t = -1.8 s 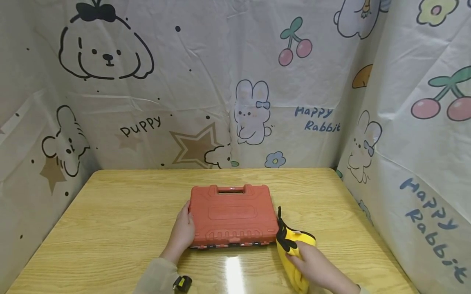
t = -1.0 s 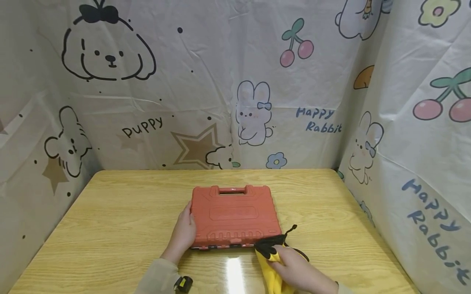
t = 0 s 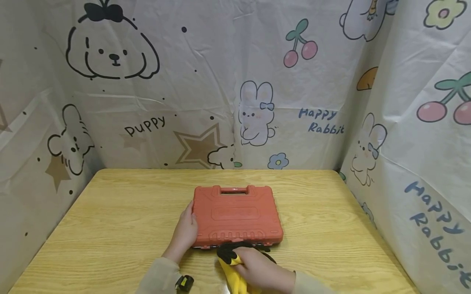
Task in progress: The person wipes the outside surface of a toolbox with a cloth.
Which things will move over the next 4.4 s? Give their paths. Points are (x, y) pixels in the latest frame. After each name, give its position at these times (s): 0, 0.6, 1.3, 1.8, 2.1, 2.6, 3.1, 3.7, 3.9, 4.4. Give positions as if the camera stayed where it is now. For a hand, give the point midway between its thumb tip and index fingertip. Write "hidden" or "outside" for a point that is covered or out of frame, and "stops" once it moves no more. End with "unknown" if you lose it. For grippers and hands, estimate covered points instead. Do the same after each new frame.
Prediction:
yellow cloth with black trim: (241, 269) (219, 270) (210, 271) (206, 271) (207, 271) (207, 271) (208, 271) (216, 268) (221, 265) (226, 243)
right hand: (225, 261) (206, 262) (197, 263) (194, 263) (195, 263) (194, 262) (195, 263) (204, 259) (210, 255) (223, 224)

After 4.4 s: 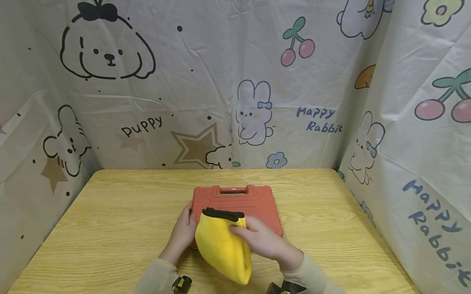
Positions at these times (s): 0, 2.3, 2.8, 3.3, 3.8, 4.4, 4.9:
yellow cloth with black trim: (224, 243) (235, 218) (232, 217) (230, 213) (202, 194) (175, 194) (165, 193)
left hand: (190, 205) (215, 193) (215, 193) (212, 191) (181, 176) (152, 175) (140, 175)
right hand: (221, 225) (243, 193) (240, 193) (244, 190) (251, 186) (260, 186) (265, 187)

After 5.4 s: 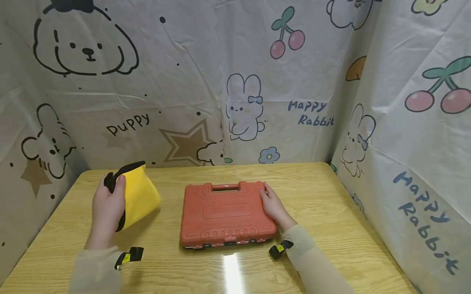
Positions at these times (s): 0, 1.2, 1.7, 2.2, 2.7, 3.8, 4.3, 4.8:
yellow cloth with black trim: (135, 195) (166, 203) (166, 204) (165, 211) (162, 220) (157, 237) (155, 245) (154, 254)
left hand: (122, 176) (175, 183) (175, 186) (176, 194) (175, 203) (177, 231) (177, 238) (177, 251)

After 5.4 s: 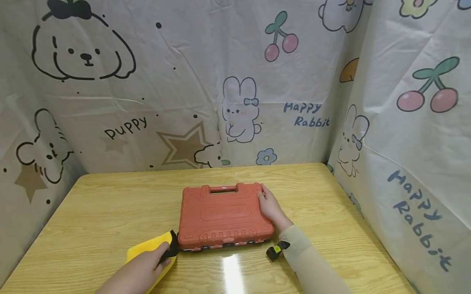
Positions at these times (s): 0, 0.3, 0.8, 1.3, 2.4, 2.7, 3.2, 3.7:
yellow cloth with black trim: (152, 259) (152, 259) (139, 256) (184, 235) (218, 224) (229, 216) (260, 179) (286, 172)
left hand: (171, 255) (158, 243) (140, 230) (168, 207) (201, 196) (197, 188) (202, 184) (214, 186)
right hand: (255, 185) (255, 185) (255, 185) (250, 180) (223, 203) (233, 194) (269, 168) (294, 168)

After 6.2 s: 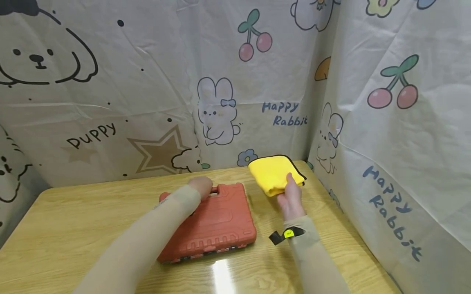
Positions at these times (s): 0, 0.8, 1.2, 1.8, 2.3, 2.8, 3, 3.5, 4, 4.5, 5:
red and black plastic toolbox: (206, 222) (201, 198) (197, 183) (197, 188) (202, 209) (204, 218) (205, 221) stops
yellow cloth with black trim: (276, 175) (276, 173) (277, 174) (277, 174) (275, 174) (275, 174) (274, 174) (273, 175) (271, 175) (263, 172) (238, 173)
left hand: (204, 191) (202, 166) (201, 159) (204, 181) (211, 219) (211, 242) (213, 247) (214, 250) (206, 232) (153, 198) (155, 204)
right hand: (283, 171) (284, 171) (284, 172) (284, 171) (282, 171) (281, 171) (281, 172) (280, 172) (279, 172) (267, 166) (236, 168)

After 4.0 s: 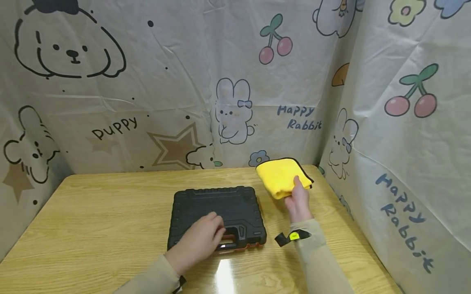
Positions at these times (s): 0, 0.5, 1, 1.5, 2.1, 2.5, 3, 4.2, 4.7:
yellow cloth with black trim: (283, 177) (276, 174) (252, 173) (206, 178) (200, 193) (200, 199) (202, 215) (209, 241) (208, 229)
left hand: (219, 228) (169, 192) (170, 197) stops
right hand: (291, 174) (280, 168) (250, 168) (206, 178) (184, 197) (182, 206) (184, 226) (193, 254) (196, 238)

